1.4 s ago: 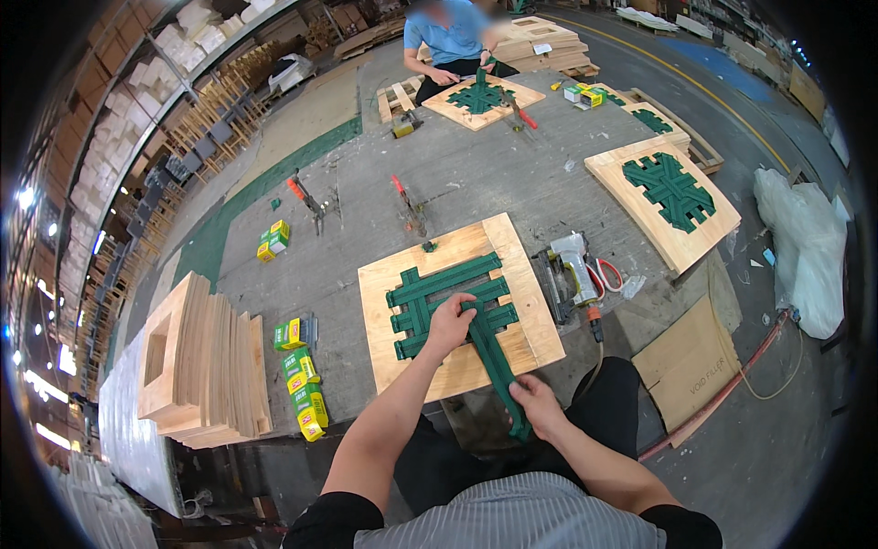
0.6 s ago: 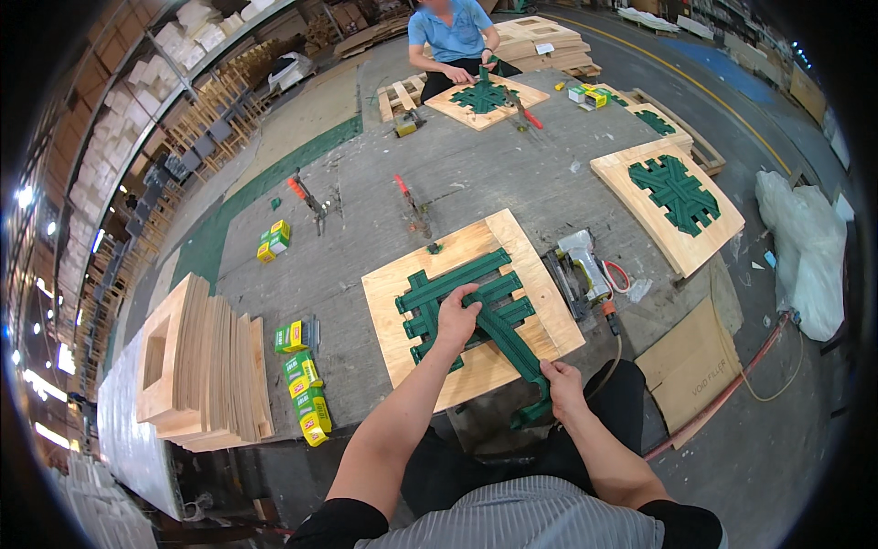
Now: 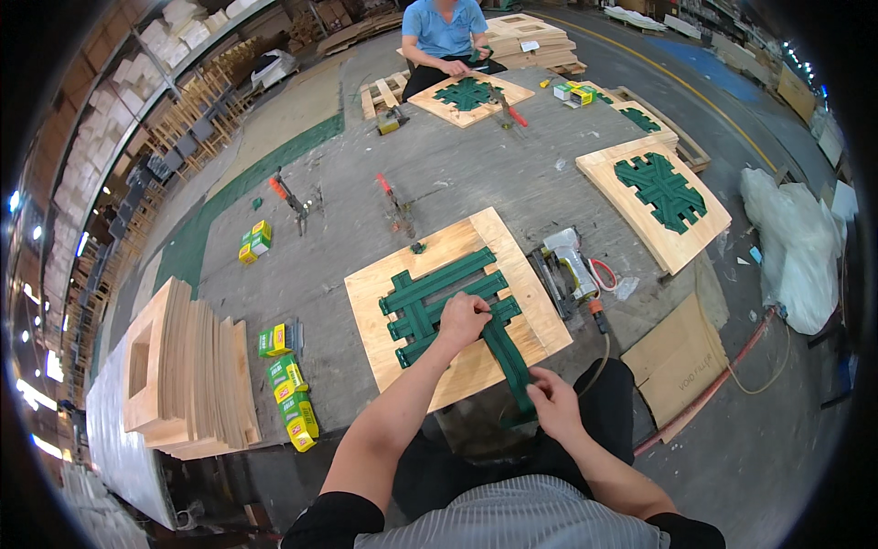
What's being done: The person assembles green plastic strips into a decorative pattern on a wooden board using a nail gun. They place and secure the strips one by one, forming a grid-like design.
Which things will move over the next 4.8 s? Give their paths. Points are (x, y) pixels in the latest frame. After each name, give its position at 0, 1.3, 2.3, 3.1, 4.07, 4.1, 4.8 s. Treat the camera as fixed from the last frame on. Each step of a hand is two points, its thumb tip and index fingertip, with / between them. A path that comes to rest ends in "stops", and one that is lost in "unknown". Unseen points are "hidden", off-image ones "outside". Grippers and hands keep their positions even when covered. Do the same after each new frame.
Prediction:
long green webbing strip: (509, 360) (491, 313) (473, 306) (481, 312) (494, 328) stops
left hand: (489, 317)/(484, 311) (460, 271)/(460, 263) (439, 245)/(440, 244) (451, 257)/(449, 262) (457, 265)/(454, 262) (458, 265)/(454, 263) (462, 276)/(453, 258)
right hand: (527, 387)/(530, 371) (493, 359)/(498, 344) (472, 320)/(472, 302) (485, 341)/(482, 336) (468, 260)/(468, 256) (468, 260)/(468, 256) (461, 250)/(462, 249)

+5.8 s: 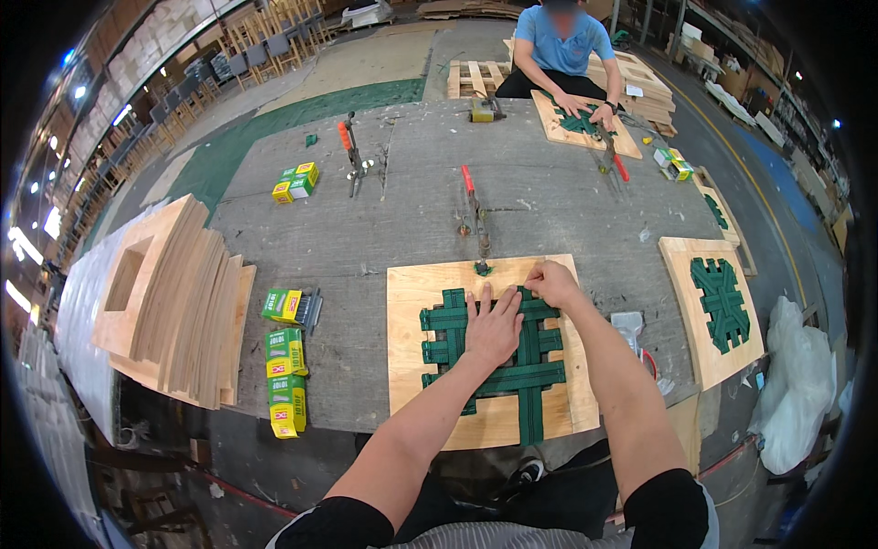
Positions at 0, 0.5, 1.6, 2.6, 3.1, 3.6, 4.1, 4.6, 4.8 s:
silver pneumatic nail gun: (628, 331) (628, 331) (553, 301) (540, 301) (539, 303) (547, 303) (575, 308) (582, 313) (582, 317)
left hand: (521, 314)/(518, 290) (518, 314)/(514, 289) (521, 312)/(517, 288) (519, 312)/(519, 292) (518, 314)/(517, 300) (517, 313)/(517, 300) (514, 313)/(515, 301) (517, 451)/(523, 442) (521, 452)/(510, 429)
right hand: (526, 284)/(528, 282) (634, 325)/(640, 326) (541, 294)/(547, 285) (526, 299)/(535, 278) (526, 303)/(535, 280) (535, 304)/(546, 282) (570, 301)/(574, 302) (590, 313)/(600, 303) (597, 335)/(602, 321)

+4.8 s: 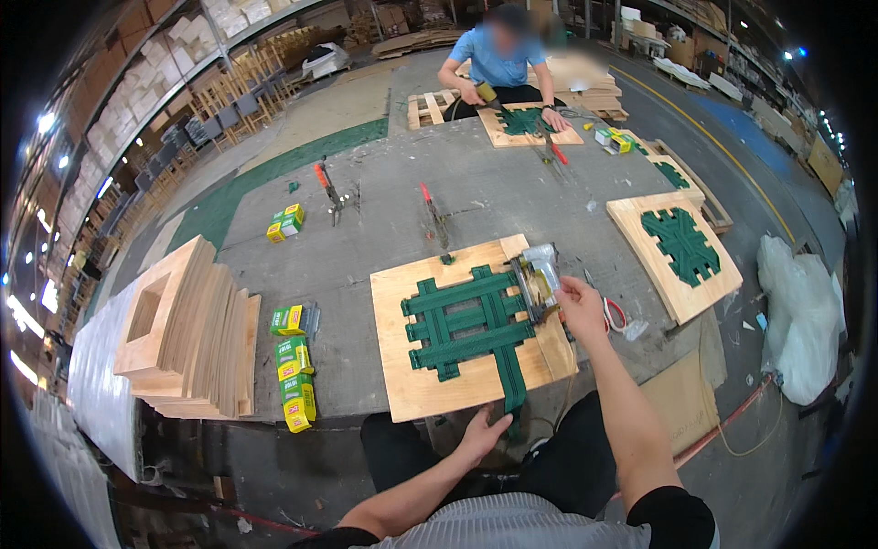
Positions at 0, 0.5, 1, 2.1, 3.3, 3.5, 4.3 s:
long green webbing strip: (506, 360) (519, 379) (510, 357) (510, 363) (514, 366) (515, 367) (524, 362)
left hand: (516, 414)/(505, 398) (539, 441)/(546, 447) (509, 439)/(501, 431) (503, 398)/(526, 369) (509, 398)/(530, 377) (508, 399)/(531, 379) (532, 394)/(527, 393)
right hand: (559, 293)/(562, 282) (537, 374)/(524, 383) (514, 376)/(509, 386) (519, 404)/(515, 414) (526, 414)/(522, 427) (527, 416)/(524, 429) (524, 405)/(519, 409)

